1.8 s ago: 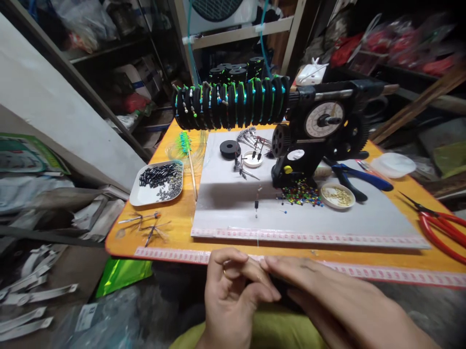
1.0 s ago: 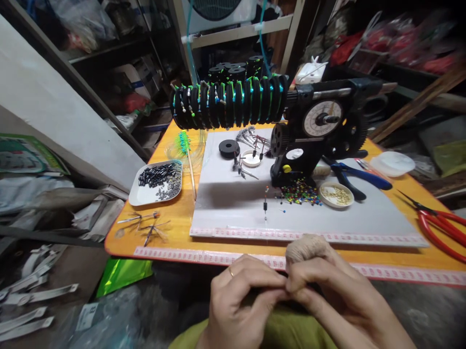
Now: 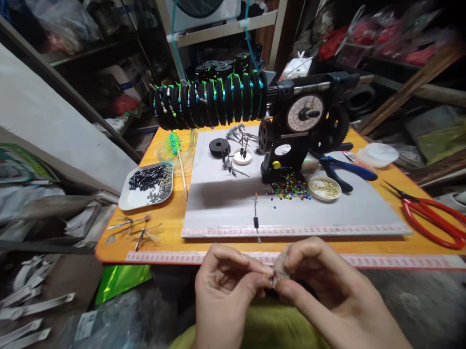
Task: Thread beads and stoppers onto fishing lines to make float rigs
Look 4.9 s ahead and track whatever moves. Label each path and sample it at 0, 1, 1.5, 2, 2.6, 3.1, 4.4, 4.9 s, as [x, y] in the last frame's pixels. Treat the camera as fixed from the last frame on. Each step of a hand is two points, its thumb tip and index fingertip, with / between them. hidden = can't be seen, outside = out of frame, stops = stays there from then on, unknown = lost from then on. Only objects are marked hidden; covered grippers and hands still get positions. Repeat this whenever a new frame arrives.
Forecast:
fishing line rig with black sinker: [256, 221] [262, 225] [268, 208] [265, 205] [264, 210] [281, 209] [254, 206] [238, 206]
left hand: [269, 269]/[244, 267] [271, 281]/[267, 260] [269, 247]/[282, 256] [262, 246]/[275, 255] [269, 249]/[277, 260] [266, 228]/[277, 235] [268, 238]/[280, 244] [249, 238]/[258, 247]
right hand: [276, 273]/[286, 277] [275, 266]/[298, 279] [281, 241]/[290, 247] [294, 255]/[286, 244] [289, 252]/[288, 250] [318, 244]/[311, 241] [293, 237]/[297, 228] [300, 252]/[274, 252]

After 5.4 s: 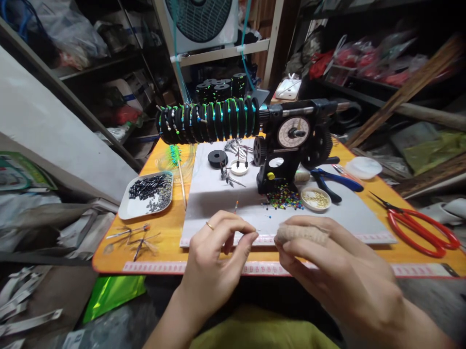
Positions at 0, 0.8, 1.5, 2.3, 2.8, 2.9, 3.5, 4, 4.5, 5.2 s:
fishing line rig with black sinker: [235, 211] [249, 214] [245, 210] [238, 211] [251, 215] [252, 214] [246, 225] [244, 223] [247, 225] [254, 229]
left hand: [250, 234]/[256, 239] [267, 237]/[270, 242] [262, 229]/[262, 237] [260, 244]/[272, 240] [259, 239]/[256, 242] [261, 237]/[256, 242] [253, 245]/[255, 249] [252, 251]/[261, 249] [257, 250]/[260, 253] [259, 251]/[261, 251]
right hand: [287, 251]/[272, 253] [283, 247]/[294, 248] [272, 235]/[269, 238] [273, 239]/[269, 242] [268, 236]/[263, 237] [270, 238]/[265, 238] [271, 240]/[270, 245] [269, 245]/[271, 250] [264, 248]/[260, 255] [279, 249]/[261, 244]

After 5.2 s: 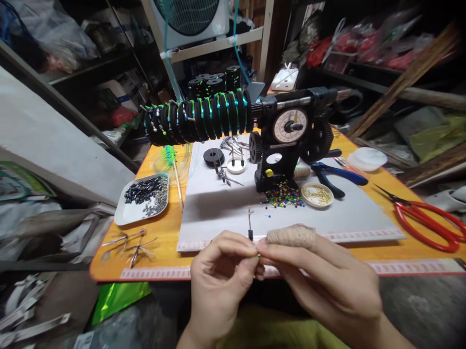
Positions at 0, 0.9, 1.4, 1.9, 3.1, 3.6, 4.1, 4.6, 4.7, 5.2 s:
fishing line rig with black sinker: [250, 234] [263, 222] [247, 214] [251, 214] [262, 215] stops
left hand: [257, 256]/[258, 258] [241, 256]/[252, 248] [239, 245]/[247, 244] [231, 242]/[239, 242] [229, 241]/[237, 243] [230, 241]/[237, 242] [230, 242]/[236, 242] [255, 249]/[258, 246] [260, 248]/[263, 248] [254, 246]/[258, 249]
right hand: [278, 254]/[258, 250] [269, 250]/[265, 253] [266, 242]/[259, 245] [257, 241]/[252, 240] [273, 243]/[269, 240] [273, 244]/[270, 242] [272, 245]/[268, 241] [274, 242]/[270, 240] stops

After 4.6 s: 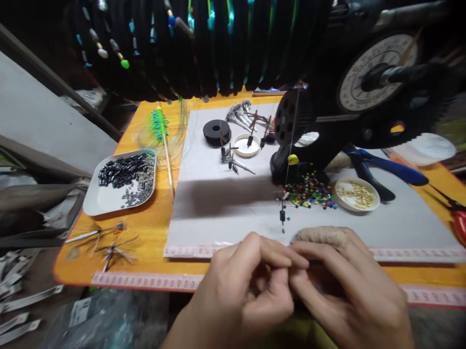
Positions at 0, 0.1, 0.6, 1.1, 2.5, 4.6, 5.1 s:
red-handled scissors: [457, 213] [457, 213] [457, 213] [457, 213] [457, 213] outside outside
fishing line rig with black sinker: [282, 215] [279, 216] [280, 216] [279, 218] [311, 283] [296, 280] [296, 276]
left hand: [270, 268]/[280, 272] [278, 267]/[287, 273] [269, 261]/[276, 270] [232, 249]/[245, 257] [380, 328]/[387, 343] [319, 318]/[339, 338] [323, 317]/[335, 330]
right hand: [294, 256]/[291, 255] [294, 254]/[292, 255] [296, 253]/[292, 254] [295, 258]/[292, 256] outside outside outside

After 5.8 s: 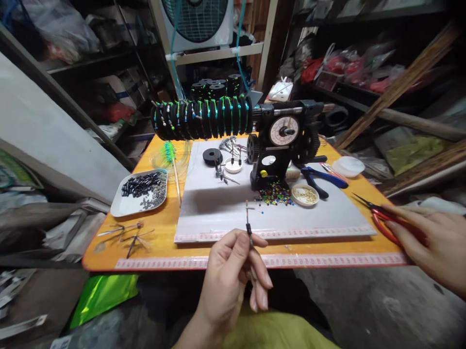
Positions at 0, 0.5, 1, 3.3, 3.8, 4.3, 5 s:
red-handled scissors: [384, 216] [400, 218] stops
fishing line rig with black sinker: [248, 228] [252, 228] [256, 217] hidden hidden hidden hidden
small metal swivel: hidden hidden hidden hidden [204, 252] [224, 257] [229, 259]
left hand: [245, 231]/[267, 244] [259, 267]/[263, 285] [245, 169]/[239, 155] [130, 201]/[134, 203] [201, 249]/[200, 249] [229, 253]/[218, 248] [232, 254]/[217, 248]
right hand: [386, 214]/[377, 209] [245, 218]/[237, 235] [252, 213]/[252, 233] unknown

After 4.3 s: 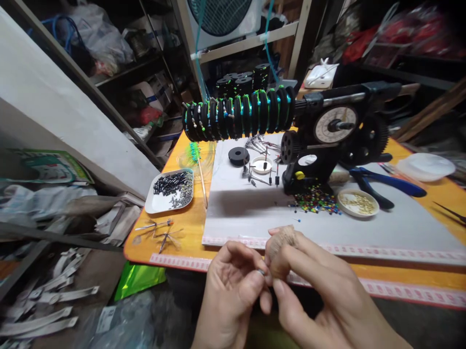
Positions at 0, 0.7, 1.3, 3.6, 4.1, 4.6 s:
left hand: [269, 271]/[253, 261] [273, 272]/[250, 259] [270, 284]/[263, 272] unknown
right hand: [280, 276]/[284, 299] [279, 273]/[284, 294] [274, 276]/[277, 290] [360, 195]/[358, 206] [354, 194]/[352, 205] [343, 257]/[355, 249]

